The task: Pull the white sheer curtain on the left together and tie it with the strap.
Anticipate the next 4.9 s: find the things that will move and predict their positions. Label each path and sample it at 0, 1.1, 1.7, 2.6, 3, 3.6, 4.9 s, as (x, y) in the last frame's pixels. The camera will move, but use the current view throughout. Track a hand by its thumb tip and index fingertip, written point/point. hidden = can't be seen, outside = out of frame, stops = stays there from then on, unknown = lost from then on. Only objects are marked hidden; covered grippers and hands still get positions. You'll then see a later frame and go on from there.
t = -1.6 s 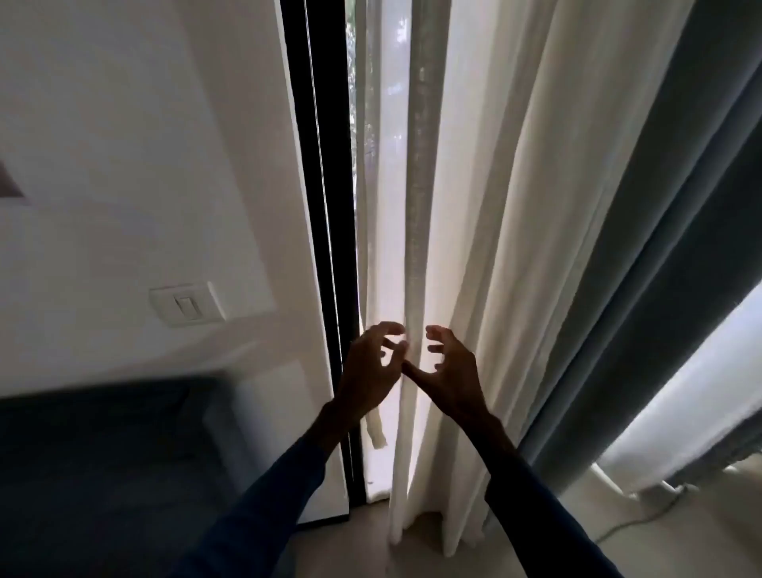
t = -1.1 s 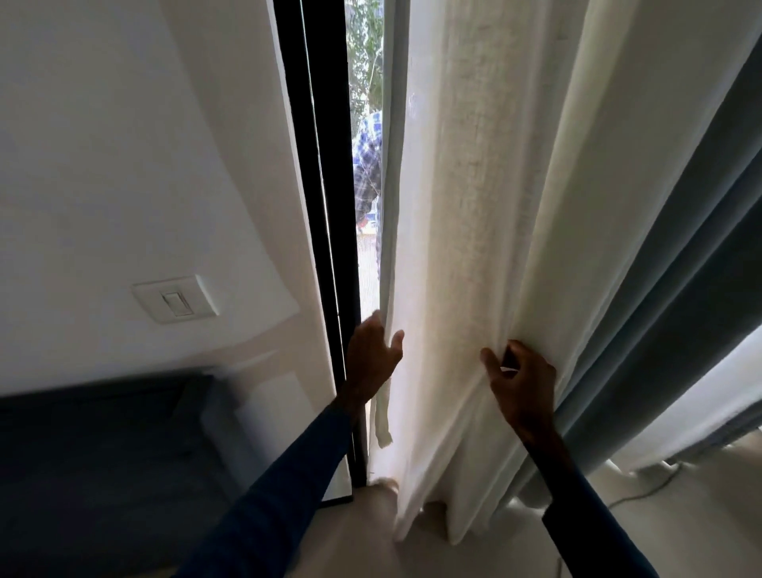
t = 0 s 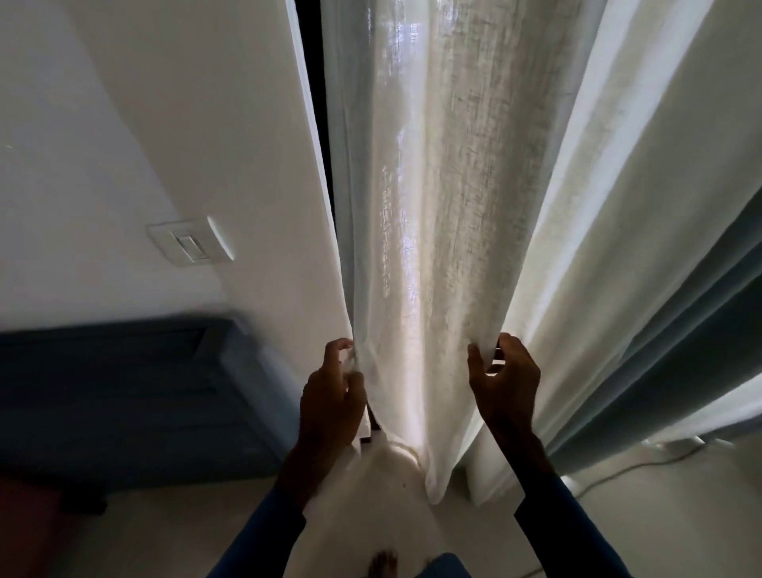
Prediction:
white sheer curtain: (470, 238) (500, 239) (491, 242) (495, 250) (500, 249) (489, 247) (488, 263)
left hand: (357, 367)/(352, 347) (415, 360)/(415, 366) (401, 354)/(387, 384) (425, 367)/(424, 370) (420, 357)/(406, 370) (405, 350)/(392, 373) (445, 361)/(429, 381)
right hand: (474, 344)/(483, 351) (409, 387)/(407, 372) (479, 355)/(517, 344) (418, 386)/(414, 377) (462, 380)/(464, 364) (544, 360)/(555, 366) (464, 402)/(457, 381)

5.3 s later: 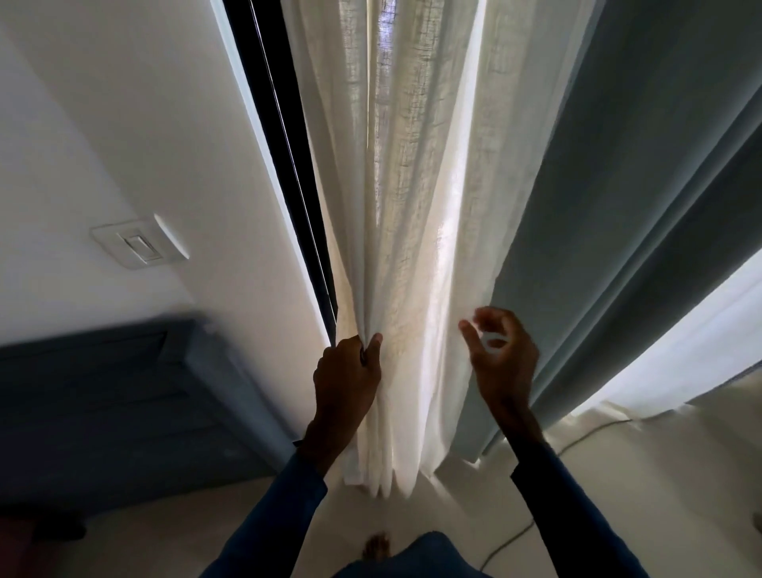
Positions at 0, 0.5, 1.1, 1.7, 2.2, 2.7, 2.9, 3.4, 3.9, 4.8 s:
white sheer curtain: (411, 232) (402, 230) (409, 228) (409, 230) (381, 225) (369, 231) (376, 233) (387, 236) (396, 242) (391, 247)
left hand: (378, 334)/(364, 363) (369, 330)/(359, 361) (391, 339)/(389, 359) (394, 337)/(383, 361) (353, 331)/(340, 351) (370, 346)/(360, 369) (372, 344)/(361, 364) (365, 343)/(358, 352) (360, 335)/(353, 345) (378, 362)/(369, 356)
right hand: (464, 322)/(479, 313) (451, 312)/(467, 315) (393, 358)/(393, 357) (392, 377)/(389, 348) (405, 311)/(412, 308) (371, 351)/(377, 352) (376, 354)/(378, 353) (391, 333)/(392, 294) (383, 352)/(391, 342) (367, 377)/(374, 358)

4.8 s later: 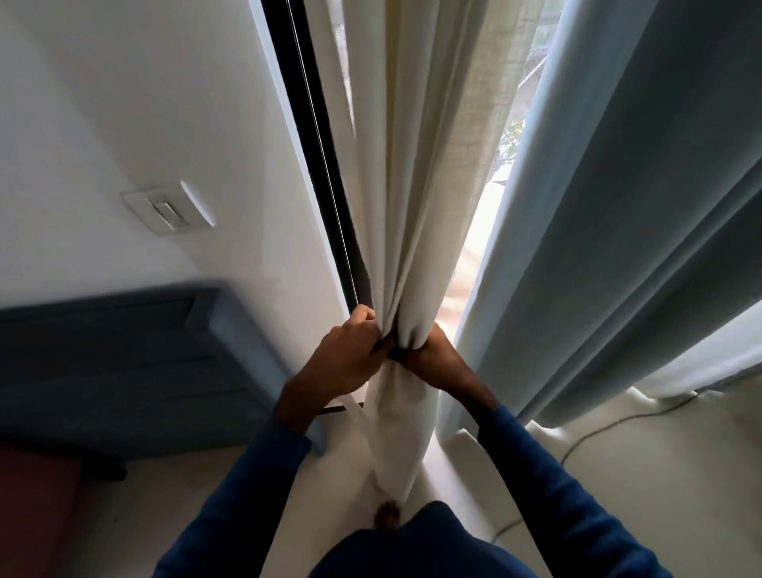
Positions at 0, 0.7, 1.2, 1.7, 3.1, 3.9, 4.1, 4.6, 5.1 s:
white sheer curtain: (414, 220) (419, 224) (398, 227) (397, 226) (419, 227) (406, 222) (413, 222) stops
white fabric tie strap: (355, 414) (458, 339) (439, 317) (476, 340) (415, 333) (457, 369) (416, 340) (405, 321) (403, 315)
left hand: (395, 338)/(386, 331) (397, 357)/(414, 344) (412, 317)/(400, 308) (406, 287)/(376, 296) (395, 350)/(410, 335) (407, 312)/(387, 324) (422, 317)/(407, 321) (408, 329)/(406, 333) (413, 312)/(403, 328)
right hand: (383, 352)/(392, 334) (391, 361)/(387, 340) (434, 321)/(421, 309) (415, 351)/(403, 356) (406, 340)/(408, 332) (439, 363)/(435, 356) (413, 359)/(415, 355) (417, 343)/(406, 327) (419, 322)/(402, 318)

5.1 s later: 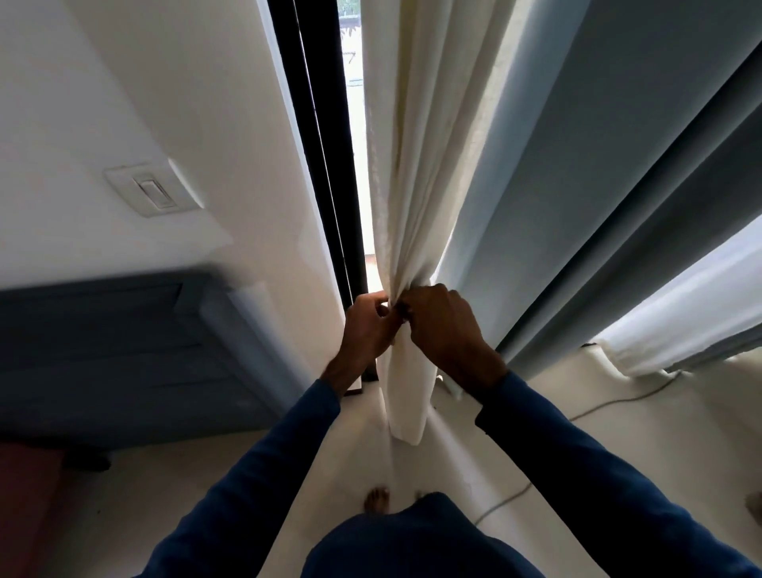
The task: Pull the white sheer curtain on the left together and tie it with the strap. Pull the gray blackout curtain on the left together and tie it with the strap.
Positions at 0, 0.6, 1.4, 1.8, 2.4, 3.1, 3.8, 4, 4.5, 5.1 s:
white sheer curtain: (417, 203) (415, 193) (420, 152) stops
white fabric tie strap: (401, 303) (406, 292) (418, 242) (418, 242) (418, 242) (418, 242) (418, 242) (418, 242) (418, 242) hidden
gray blackout curtain: (589, 197) (589, 197) (589, 197) outside outside (743, 134) outside (739, 142) outside hidden
left hand: (412, 300)/(403, 316) (404, 289)/(390, 292) (515, 199)/(465, 153) (558, 202)/(537, 184) (604, 213)/(571, 184) (546, 223)/(535, 214) (606, 249)/(570, 245) (575, 253)/(558, 261) (569, 189)/(544, 198) unknown
right hand: (419, 310)/(401, 306) (424, 296)/(411, 285) (546, 251)/(542, 239) (571, 262)/(572, 225) (601, 216)/(589, 211) (612, 227)/(605, 228) (565, 290)/(548, 267) (561, 303)/(540, 266) (619, 180)/(627, 172) unknown

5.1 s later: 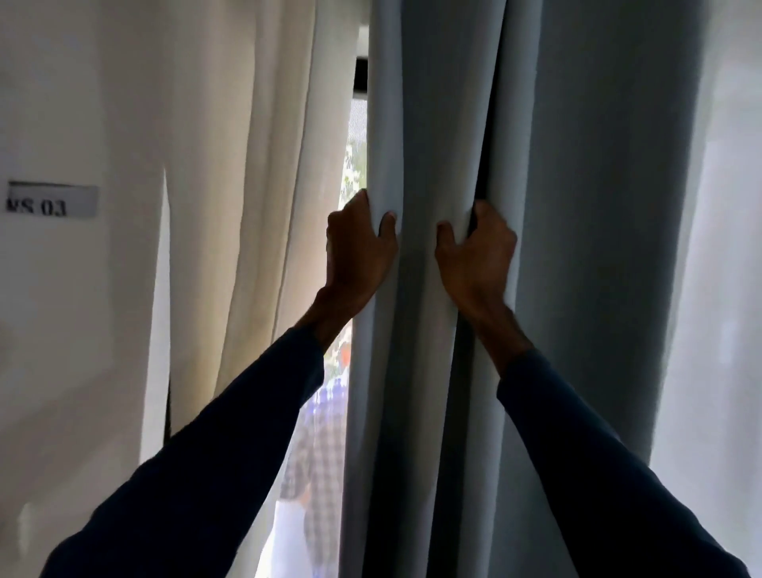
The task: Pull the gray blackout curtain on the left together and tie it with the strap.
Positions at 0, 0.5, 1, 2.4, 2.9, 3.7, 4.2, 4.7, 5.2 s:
gray blackout curtain: (500, 286) (487, 176) (499, 158) (515, 172) (518, 183) (451, 177) (457, 323) (433, 454) (400, 553)
left hand: (397, 205)/(377, 196) (368, 87)/(346, 83) (378, 32)/(376, 64) (429, 128)/(422, 120) (409, 154)/(410, 151) (438, 135)/(415, 114) (436, 320)/(412, 296) (424, 443)/(407, 441) outside
right hand: (441, 217)/(454, 213) (503, 114)/(516, 104) (387, 87)/(387, 77) (424, 186)/(413, 184) (615, 83)/(679, 56) (473, 84)/(470, 102) (452, 289)/(455, 273) (448, 432)/(443, 441) outside

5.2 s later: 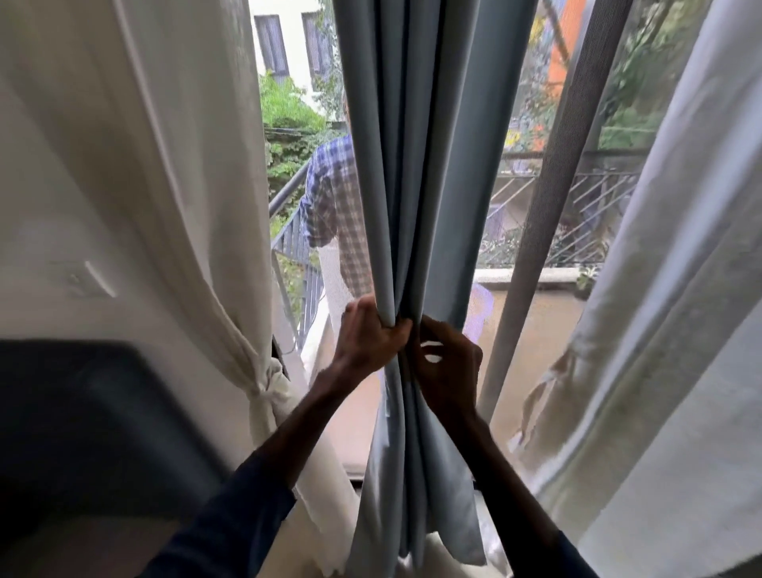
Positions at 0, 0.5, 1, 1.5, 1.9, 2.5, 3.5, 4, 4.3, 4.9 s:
gray blackout curtain: (414, 262) (420, 292) (427, 297) (421, 299) (422, 300) (427, 305) (412, 309) (403, 316) (393, 313) (410, 310)
gray fabric tie strap: hidden hidden hidden hidden hidden hidden hidden (449, 374) (466, 380) (382, 431)
left hand: (410, 318)/(393, 327) (405, 338)/(385, 367) (406, 340)/(408, 366) (391, 342)/(380, 369) (412, 338)/(409, 373) (380, 350)/(376, 372) (422, 332)/(394, 350) (396, 333)/(381, 339) (380, 328)/(361, 347) (404, 359)/(389, 344)
right hand: (412, 334)/(410, 319) (428, 354)/(427, 348) (420, 355)/(430, 337) (432, 358)/(435, 369) (419, 367)/(418, 370) (440, 356)/(435, 363) (420, 400)/(398, 372) (437, 393)/(426, 382) (485, 394)/(473, 381) (369, 442)/(408, 464)

